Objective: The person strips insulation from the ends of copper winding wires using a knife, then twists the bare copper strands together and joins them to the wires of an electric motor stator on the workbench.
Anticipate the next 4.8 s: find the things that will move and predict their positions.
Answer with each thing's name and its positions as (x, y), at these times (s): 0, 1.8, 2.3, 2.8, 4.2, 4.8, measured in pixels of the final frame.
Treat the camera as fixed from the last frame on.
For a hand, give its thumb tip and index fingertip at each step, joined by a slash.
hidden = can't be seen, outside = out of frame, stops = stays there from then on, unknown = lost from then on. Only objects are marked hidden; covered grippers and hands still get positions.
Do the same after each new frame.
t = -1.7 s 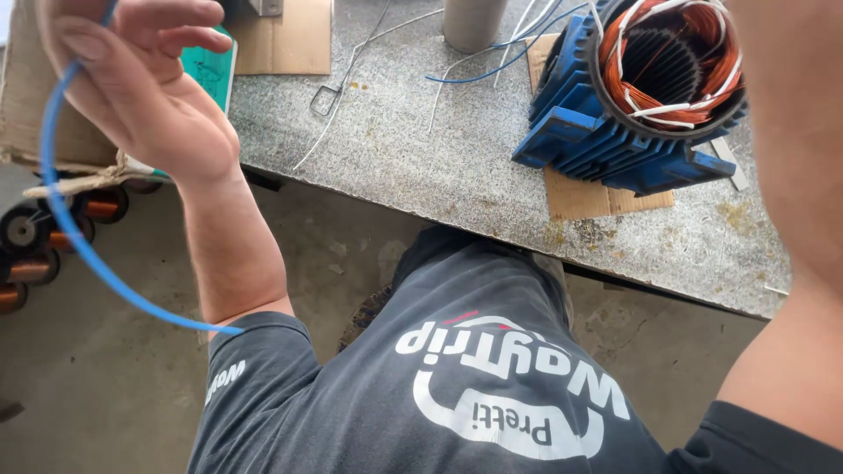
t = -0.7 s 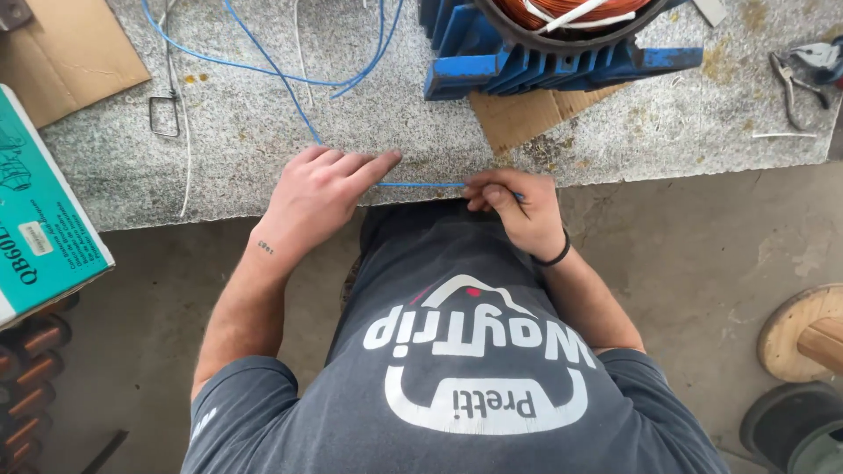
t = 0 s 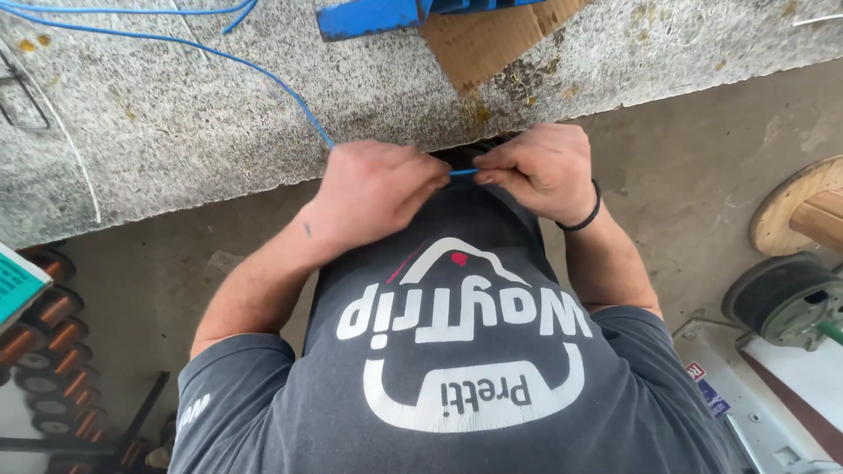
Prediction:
blue insulated wire: (283, 84) (359, 41) (386, 68) (359, 88) (380, 86) (384, 76)
left hand: (445, 193)/(441, 183) (463, 162)/(464, 150) (460, 171)/(466, 160) (468, 183)/(468, 174) (481, 207)/(480, 189) (478, 209)/(479, 216)

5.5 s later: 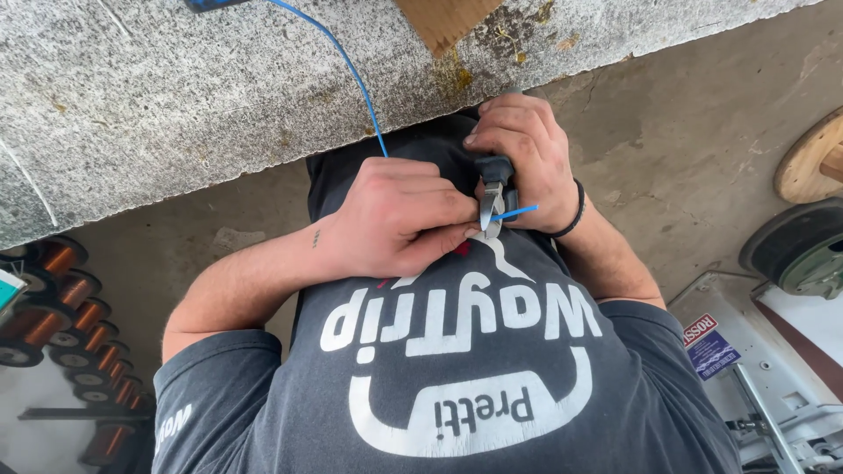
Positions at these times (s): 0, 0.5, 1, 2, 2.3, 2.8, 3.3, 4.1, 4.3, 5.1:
blue insulated wire: (345, 58) (373, 57) (395, 70) (403, 109) hidden hidden hidden hidden hidden hidden
dark blue handled side cutters: (494, 184) (504, 195) (514, 198) (713, 32) outside stops
left hand: (468, 234)/(467, 220) (477, 242)/(480, 231) (472, 247)/(494, 230) (445, 230)/(479, 136) (457, 225)/(490, 174) (475, 205)/(485, 184) (439, 179)/(452, 159) (428, 183)/(448, 159) (371, 156)/(390, 136) outside
right hand: (467, 175)/(477, 138) (461, 215)/(484, 178) (472, 225)/(487, 178) (696, 51)/(744, 7) (609, 148)/(667, 66) (505, 205)/(529, 193) (689, 181)/(722, 168) (535, 176)/(532, 172) (574, 136)/(582, 142) (495, 78)/(497, 61)

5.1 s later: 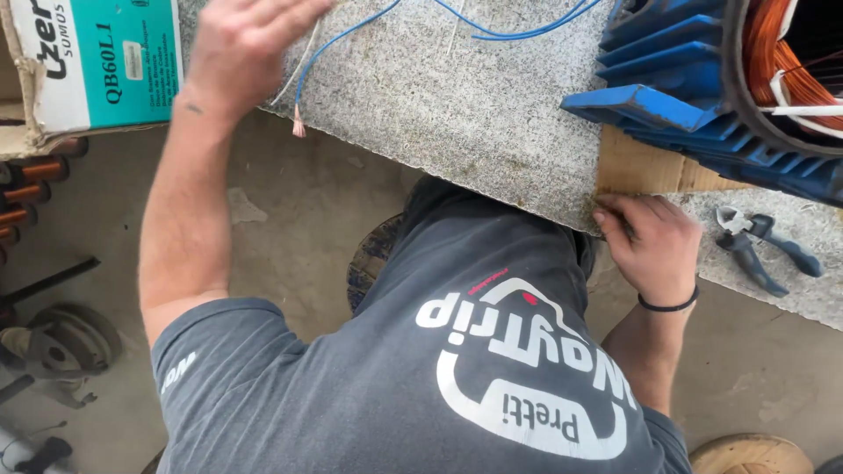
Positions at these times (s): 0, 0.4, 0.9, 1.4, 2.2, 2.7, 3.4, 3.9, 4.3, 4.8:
copper winding lead with white sleeve: (803, 112) (803, 112) outside (773, 64) (701, 112) (693, 108) (658, 92) (658, 92) (658, 92) (684, 138)
left hand: (275, 22)/(307, 15) (584, 119)/(624, 87) outside (712, 167)/(754, 171) (630, 175)/(666, 152) (666, 153)/(649, 151) (646, 3)/outside (632, 178)/(643, 165) (640, 177)/(643, 171) (644, 225)/(645, 216)
right hand: (602, 212)/(610, 204) (780, 207)/(788, 205) outside outside (669, 178)/(667, 186) (681, 183)/(682, 189) (637, 183)/(623, 183) (608, 186)/(612, 196) outside outside

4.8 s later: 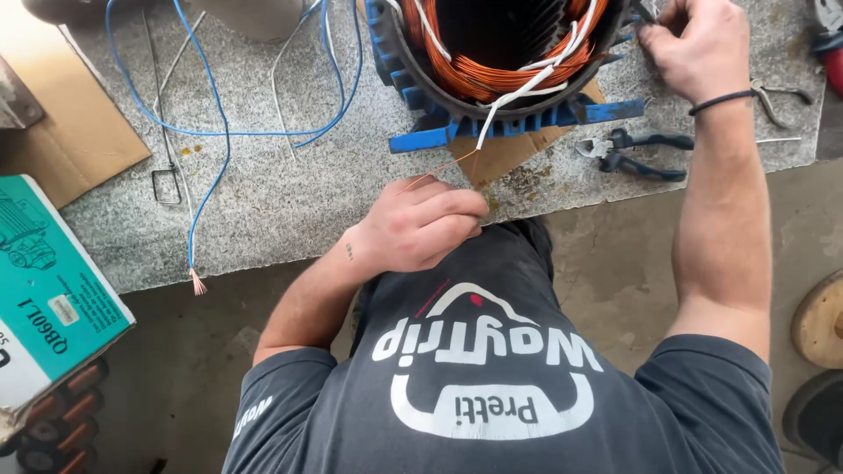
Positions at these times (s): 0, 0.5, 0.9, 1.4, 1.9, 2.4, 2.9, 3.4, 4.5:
flat steel knife: (645, 13) (545, 153) (479, 146) (441, 152) (377, 153) (463, 141) (501, 139) (470, 148) (465, 157)
copper winding lead with white sleeve: (479, 142) (484, 144) (470, 134) (468, 126) (482, 131) (477, 128) (459, 118) (470, 130) (475, 141)
left hand: (476, 231)/(465, 228) (472, 225)/(467, 221) (452, 222)/(447, 218) (462, 196)/(455, 219) (462, 196)/(446, 209) (488, 222)/(480, 218) (438, 223)/(431, 185) (464, 216)/(464, 215) (466, 217)/(462, 218)
right hand: (657, 39)/(668, 31) (574, 187)/(595, 157) (525, 175)/(528, 161) (516, 171)/(511, 155) (526, 173)/(488, 151) (535, 163)/(506, 147) (545, 166)/(536, 150) (524, 171)/(508, 155) (532, 179)/(505, 166)

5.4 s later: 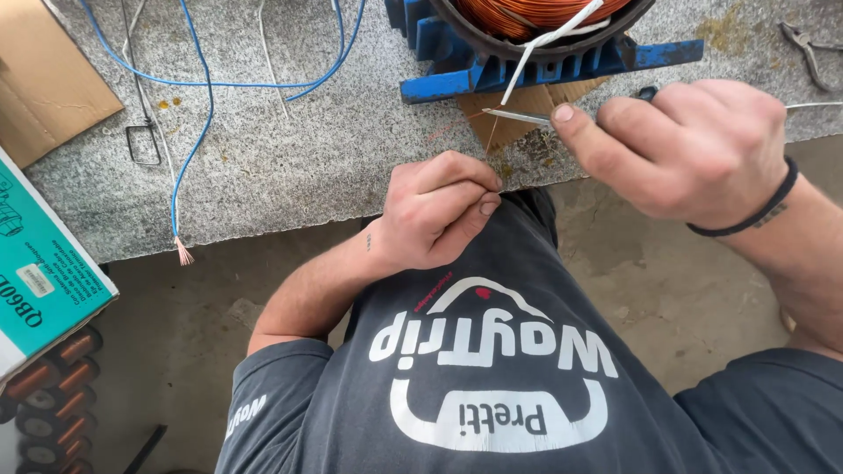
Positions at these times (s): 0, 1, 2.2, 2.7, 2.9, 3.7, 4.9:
flat steel knife: (532, 120) (530, 122) (530, 126) (520, 127) (522, 122) (524, 115) (507, 181)
copper winding lead with white sleeve: (503, 103) (512, 109) (521, 103) (523, 105) (523, 103) (522, 97) (518, 132)
left hand: (493, 199)/(489, 202) (496, 203)/(492, 208) (488, 183)/(480, 171) (489, 184)/(481, 179) (496, 190)/(487, 175) (494, 192)/(477, 183) (464, 210)/(470, 224)
right hand: (581, 144)/(555, 133) (585, 137)/(555, 121) (587, 161)/(554, 132) (581, 172)/(546, 133) (579, 160)/(547, 125) (593, 155)/(551, 118) (564, 157)/(554, 147)

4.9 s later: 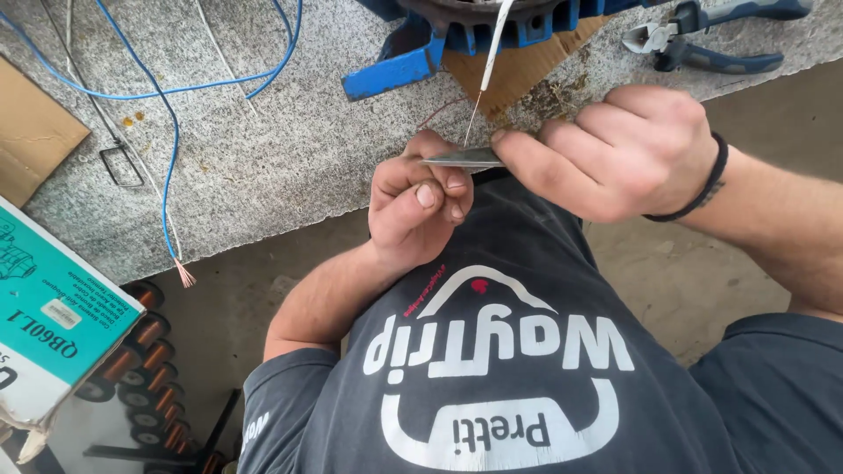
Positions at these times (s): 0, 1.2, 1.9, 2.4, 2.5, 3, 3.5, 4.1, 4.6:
flat steel knife: (472, 158) (495, 147) (502, 152) (517, 107) (505, 139) (491, 148) (492, 144) (518, 97) (518, 103)
copper winding lead with white sleeve: (483, 88) (486, 100) (490, 88) (488, 83) (493, 90) (495, 89) (484, 78) (483, 74) (479, 68)
left hand: (430, 197)/(442, 211) (433, 196)/(441, 212) (464, 193)/(470, 202) (463, 192)/(468, 202) (463, 191)/(468, 202) (460, 192)/(465, 205) (462, 186)/(457, 198) (461, 186)/(452, 201) (448, 181)/(445, 201)
right hand: (540, 116)/(523, 106) (554, 120)/(539, 113) (522, 180)/(506, 132) (541, 150)/(522, 105) (544, 148)/(524, 103) (538, 143)/(518, 103) (546, 142)/(530, 100) (539, 144)/(532, 100) (540, 146)/(532, 105)

